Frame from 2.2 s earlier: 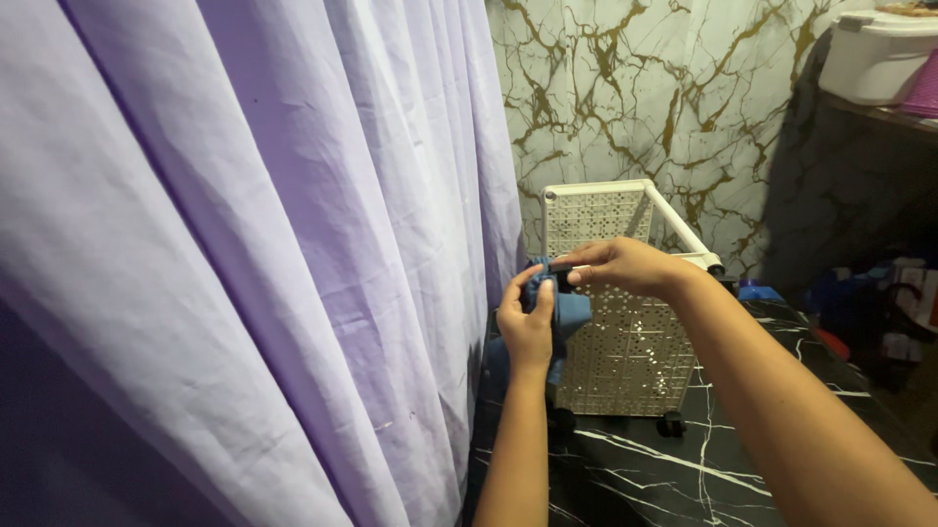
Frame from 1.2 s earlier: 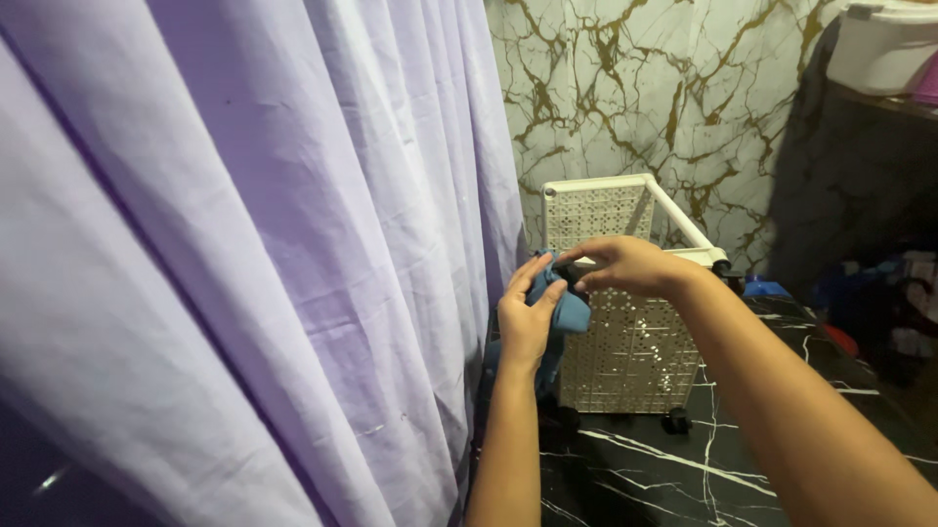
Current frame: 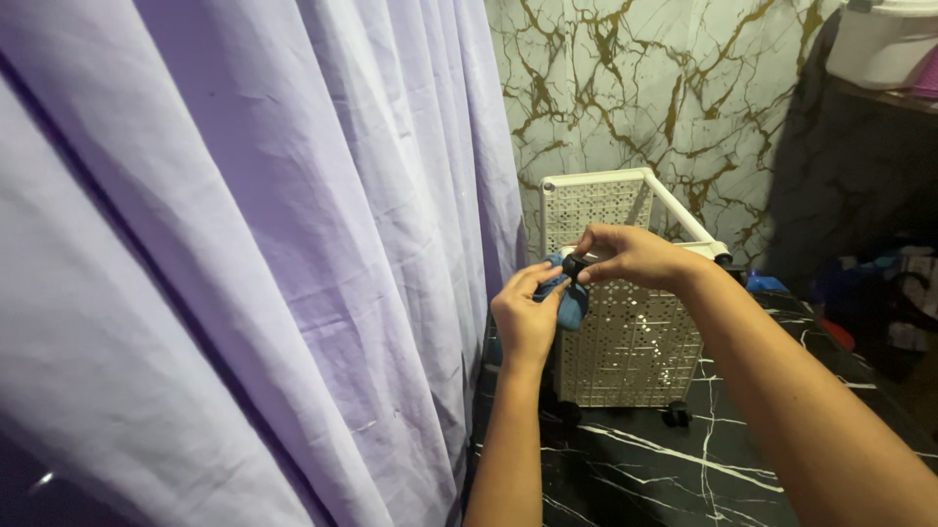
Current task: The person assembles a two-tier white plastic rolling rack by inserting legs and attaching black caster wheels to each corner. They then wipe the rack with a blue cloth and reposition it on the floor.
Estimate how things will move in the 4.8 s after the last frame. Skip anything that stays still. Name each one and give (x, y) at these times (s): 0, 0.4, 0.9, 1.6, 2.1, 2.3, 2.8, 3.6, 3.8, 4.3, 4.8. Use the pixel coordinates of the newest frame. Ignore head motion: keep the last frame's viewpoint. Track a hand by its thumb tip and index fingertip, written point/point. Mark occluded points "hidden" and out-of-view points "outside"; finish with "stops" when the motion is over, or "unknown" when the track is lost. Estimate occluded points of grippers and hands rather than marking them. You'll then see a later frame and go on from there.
blue cloth: (564, 302) (554, 321) (573, 303) (568, 325) (570, 319) (573, 306) (553, 301) (566, 304) (570, 340) (540, 354) (534, 302)
left hand: (563, 280)/(554, 264) (545, 263)/(552, 246) (576, 279)/(564, 252) (550, 264)/(543, 268) (563, 285)/(546, 265) (561, 287)/(548, 265) (533, 271)/(526, 252) (572, 285)/(564, 263) (577, 279)/(556, 271) (542, 284)/(533, 277) (587, 297)/(587, 266)
right hand: (580, 280)/(580, 261) (583, 282)/(585, 265) (586, 282)/(580, 266) (575, 278)/(564, 262) (571, 280)/(560, 262) (572, 279)/(556, 261) (574, 282)/(559, 261) (590, 285)/(565, 256) (589, 287)/(560, 255) (592, 286)/(557, 257) (591, 279)/(568, 254)

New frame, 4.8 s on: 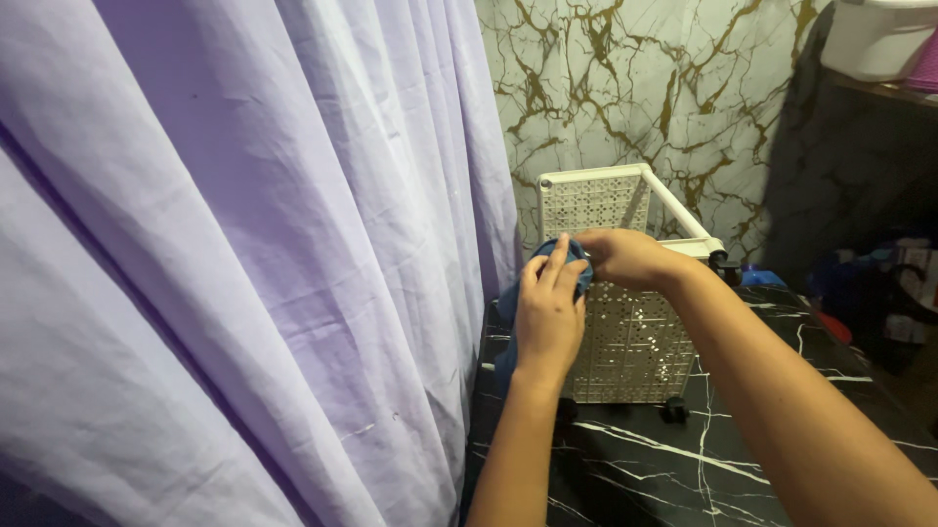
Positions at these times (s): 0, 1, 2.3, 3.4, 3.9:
white two-tier plastic rolling rack: (623, 285) (625, 288) (645, 297) (687, 294) (693, 298)
blue cloth: (528, 300) (542, 353) (509, 326) (528, 343) (550, 355)
left hand: (580, 293)/(580, 263) (548, 325)/(559, 307) (490, 280)/(475, 264) (536, 298)/(522, 289) (574, 322)/(569, 301)
right hand: (585, 276)/(562, 250) (586, 278)/(553, 247) (762, 310)/(753, 281) (600, 306)/(583, 287) (591, 307)/(577, 287)

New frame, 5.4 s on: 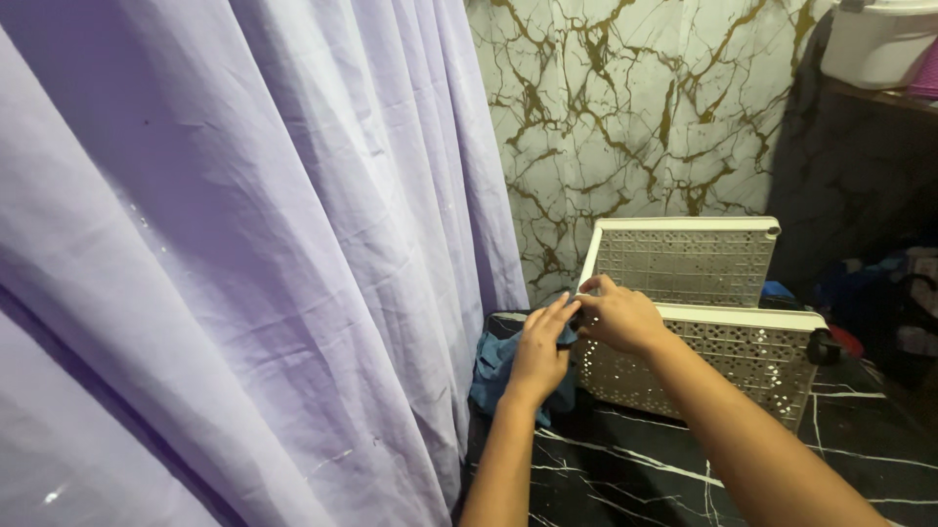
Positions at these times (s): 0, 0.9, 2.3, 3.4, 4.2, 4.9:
white two-tier plastic rolling rack: (692, 318) (690, 318) (691, 322) (623, 275) (625, 312) (619, 307)
blue cloth: (513, 373) (512, 382) (555, 366) (524, 361) (526, 376) (535, 364)
left hand: (566, 343)/(574, 304) (575, 337)/(569, 335) (561, 335)/(552, 325) (502, 308)/(493, 290) (524, 297)/(508, 296) (534, 299)/(534, 276)
right hand: (581, 335)/(578, 304) (588, 327)/(569, 306) (585, 335)/(580, 302) (670, 229)/(672, 200) (579, 297)/(561, 265) (566, 301)/(544, 268)

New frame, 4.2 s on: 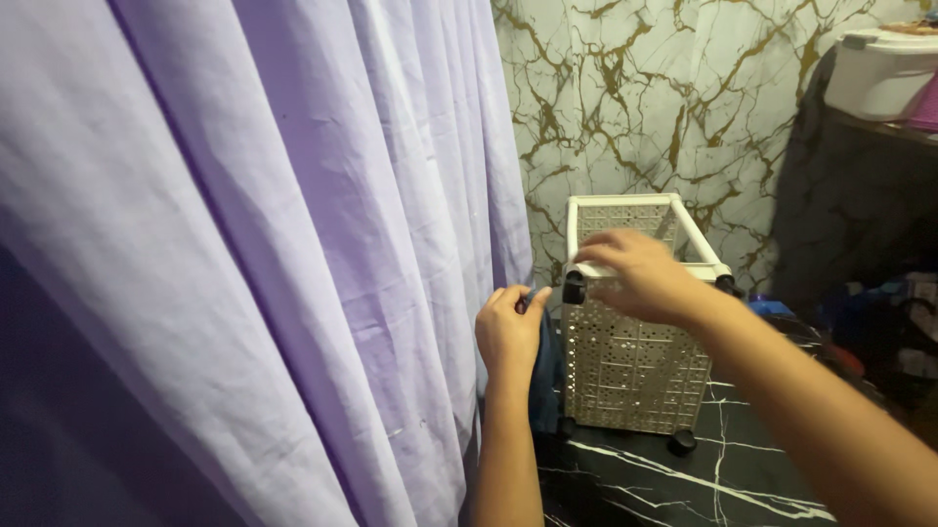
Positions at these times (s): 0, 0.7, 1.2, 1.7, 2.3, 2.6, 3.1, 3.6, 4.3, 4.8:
blue cloth: (542, 366) (553, 353) (518, 370) (555, 355) (520, 366) (519, 366) (557, 353) (539, 357) (517, 353) (526, 379)
left hand: (544, 293)/(529, 292) (554, 294)/(556, 272) (564, 291)/(561, 272) (547, 296)/(550, 281) (567, 283)/(558, 266) (572, 284)/(554, 263) (559, 291)/(554, 278) (507, 291)/(505, 280) (482, 284)/(480, 272) (505, 310)/(506, 306)
right hand: (595, 295)/(580, 265) (582, 299)/(563, 268) (579, 300)/(564, 270) (578, 301)/(560, 271) (577, 293)/(561, 266) (577, 291)/(558, 267) (575, 305)/(559, 271) (585, 297)/(569, 273) (718, 342)/(741, 316) (566, 322)/(558, 291)

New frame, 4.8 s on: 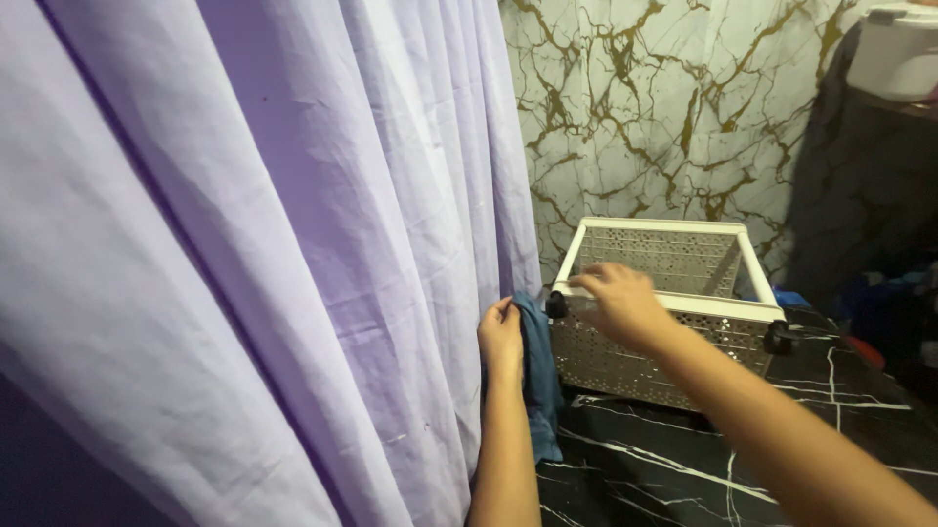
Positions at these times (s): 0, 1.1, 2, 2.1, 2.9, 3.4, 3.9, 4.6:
white two-tier plastic rolling rack: (667, 312) (675, 310) (690, 319) stops
blue cloth: (536, 373) (543, 380) (561, 386) stops
left hand: (514, 303)/(515, 298) (567, 320)/(554, 311) (575, 334)/(568, 329) (573, 325)/(568, 322) (580, 328)/(569, 314) stops
right hand: (578, 316)/(570, 283) (583, 322)/(566, 298) (595, 343)/(582, 311) stops

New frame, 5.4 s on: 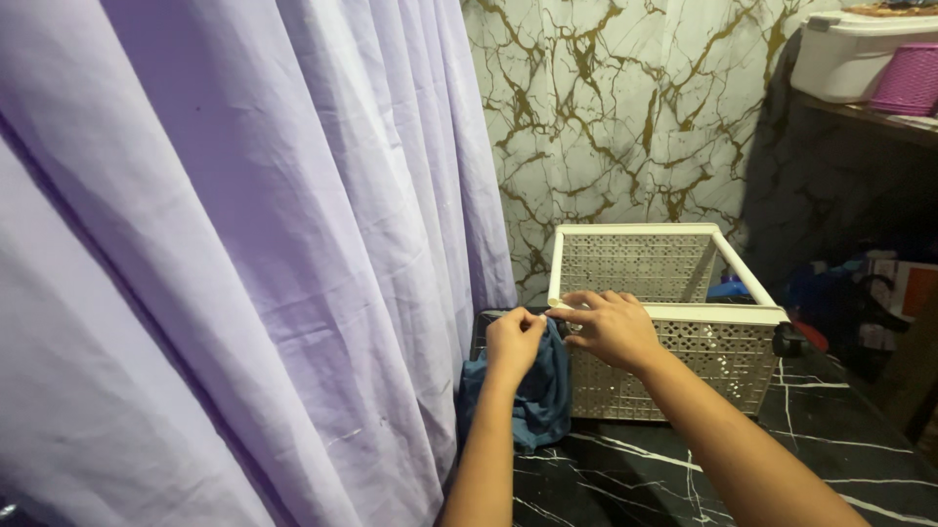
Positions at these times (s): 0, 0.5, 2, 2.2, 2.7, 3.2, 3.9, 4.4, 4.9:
white two-tier plastic rolling rack: (655, 319) (653, 321) (660, 310) (665, 292) (675, 268) (675, 276) (668, 276) (668, 281) (649, 297)
blue cloth: (528, 389) (524, 413) (491, 401) stops
left hand: (546, 318)/(536, 323) (501, 346)/(503, 343) (544, 298)/(562, 299) (552, 310)/(565, 315) (596, 383)/(573, 355) (595, 386)/(574, 339) (586, 387)/(568, 338) (577, 389)/(569, 354) (538, 290)/(550, 279)
right hand: (568, 345)/(549, 313) (562, 347)/(548, 314) (589, 329)/(581, 292) (571, 300)/(584, 283) (574, 329)/(587, 307) (565, 326)/(563, 334) (568, 338)/(567, 350) (553, 346)/(550, 344) (576, 295)/(577, 251)

